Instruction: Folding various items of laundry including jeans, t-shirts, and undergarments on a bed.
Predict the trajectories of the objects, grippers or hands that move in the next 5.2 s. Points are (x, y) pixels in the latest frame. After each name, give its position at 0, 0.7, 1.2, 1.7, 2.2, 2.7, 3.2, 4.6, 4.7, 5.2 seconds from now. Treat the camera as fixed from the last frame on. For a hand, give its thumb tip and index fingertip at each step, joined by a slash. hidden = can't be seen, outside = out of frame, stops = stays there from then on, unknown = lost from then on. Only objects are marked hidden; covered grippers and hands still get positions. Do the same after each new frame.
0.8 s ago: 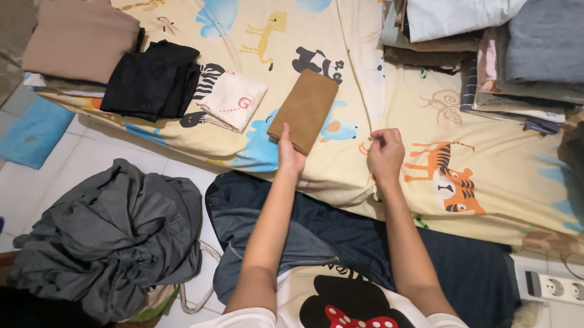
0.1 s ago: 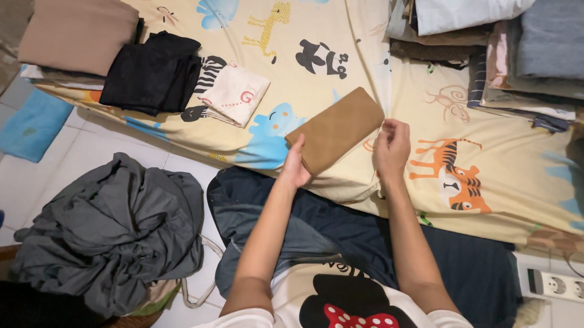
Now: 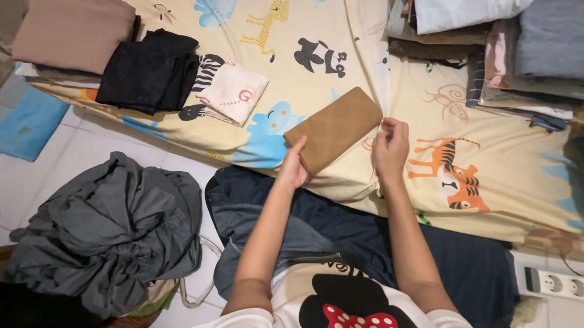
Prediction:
folded brown cloth: (333, 129) (332, 131) (332, 131) (331, 130) (330, 134) (327, 134) (322, 113) (226, 95) stops
left hand: (305, 139)/(311, 135) (372, 135)/(365, 103) (359, 140)/(351, 111) (306, 149)/(289, 129) (294, 148)/(286, 147) (302, 155)/(289, 155) (289, 107)/(277, 90) (237, 98)/(204, 71) (250, 96)/(222, 68) (257, 104)/(257, 80)
right hand: (383, 132)/(384, 122) (381, 134)/(381, 123) (382, 133)/(382, 123) (381, 133)/(381, 122) (381, 134)/(381, 123) (382, 134)/(382, 124) (383, 136)/(383, 125) (379, 138)/(378, 128) (379, 139)/(378, 129) (367, 140)/(366, 131)

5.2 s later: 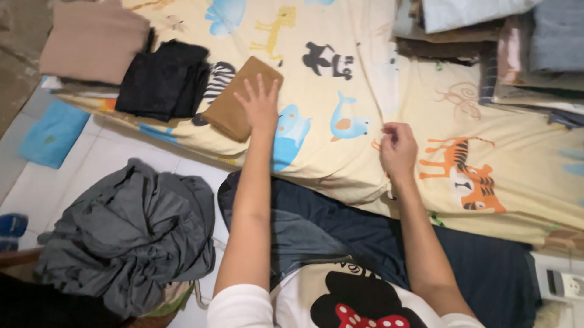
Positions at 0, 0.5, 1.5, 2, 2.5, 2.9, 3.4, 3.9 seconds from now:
white cloth with blue marks: hidden outside (382, 140) (370, 139) (369, 141) (370, 139) (370, 144) (383, 131)
left hand: (266, 107)/(264, 83) (363, 146)/(355, 117) (337, 134)/(336, 120) (302, 125)/(315, 117) (330, 140)/(322, 138) (350, 148)/(348, 144) (356, 154)/(353, 147) (314, 149)/(318, 141)
right hand: (380, 135)/(378, 126) (497, 122)/(527, 100) (395, 146)/(393, 135) (423, 134)/(432, 118) (377, 138)/(369, 124) (355, 145)/(352, 136) (361, 148)/(360, 142) (474, 133)/(479, 139)

